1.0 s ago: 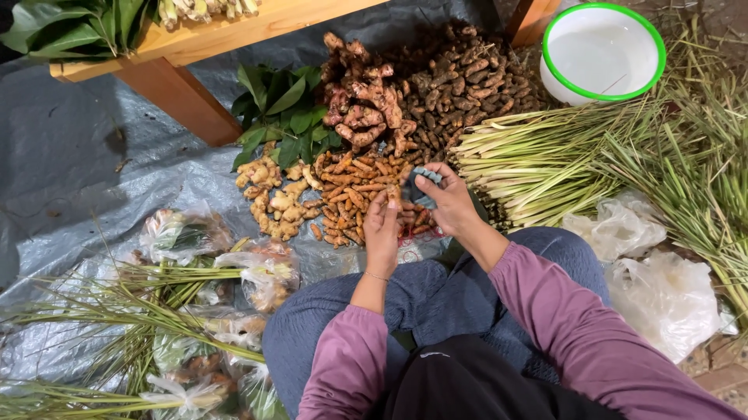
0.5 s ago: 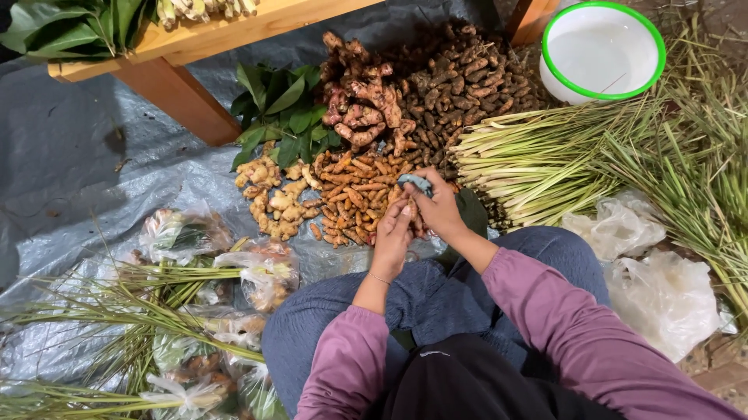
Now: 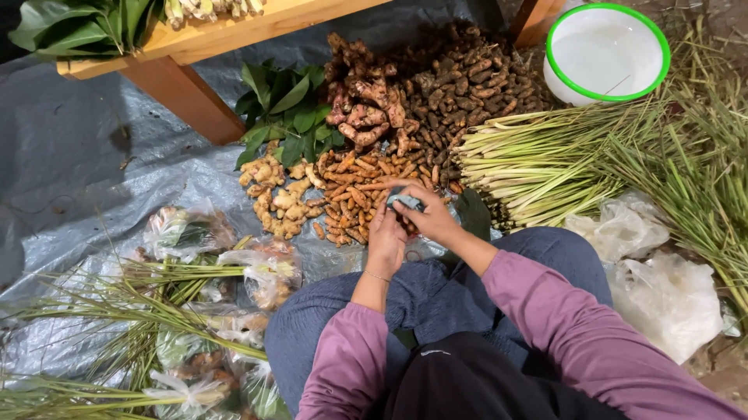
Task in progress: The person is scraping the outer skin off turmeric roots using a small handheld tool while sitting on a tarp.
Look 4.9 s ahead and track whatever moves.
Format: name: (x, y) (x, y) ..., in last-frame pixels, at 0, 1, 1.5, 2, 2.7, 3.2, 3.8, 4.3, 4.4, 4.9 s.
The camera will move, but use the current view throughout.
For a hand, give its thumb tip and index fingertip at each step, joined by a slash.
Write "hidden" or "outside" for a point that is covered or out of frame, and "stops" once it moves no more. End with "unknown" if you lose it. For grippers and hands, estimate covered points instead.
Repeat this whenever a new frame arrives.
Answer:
blue-grey scrubbing pad: (404, 202) (409, 199) (418, 190) (427, 185) (425, 186) (417, 188) (412, 193) (424, 187) (417, 192) (426, 186)
left hand: (391, 202)/(398, 191) (397, 207)/(402, 191) (405, 212)/(400, 196) (417, 213)/(407, 194) (418, 216)/(405, 199) (403, 205)/(400, 194) (405, 212)/(394, 194) stops
right hand: (387, 197)/(389, 200) (396, 202)/(397, 194) (402, 189)/(401, 185) (411, 174)/(410, 173) (407, 173)/(408, 171) (396, 194)/(402, 183) (388, 200)/(394, 192) (411, 166)/(410, 170) (399, 180)/(397, 180) (417, 173)/(417, 173)

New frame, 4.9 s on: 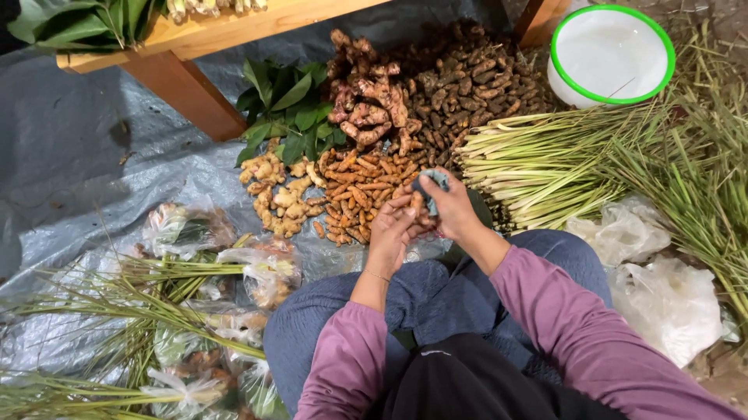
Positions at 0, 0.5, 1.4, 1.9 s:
right hand: (422, 173)/(423, 173) (397, 193)/(402, 185) (419, 170)/(417, 175) (406, 183)/(411, 176)

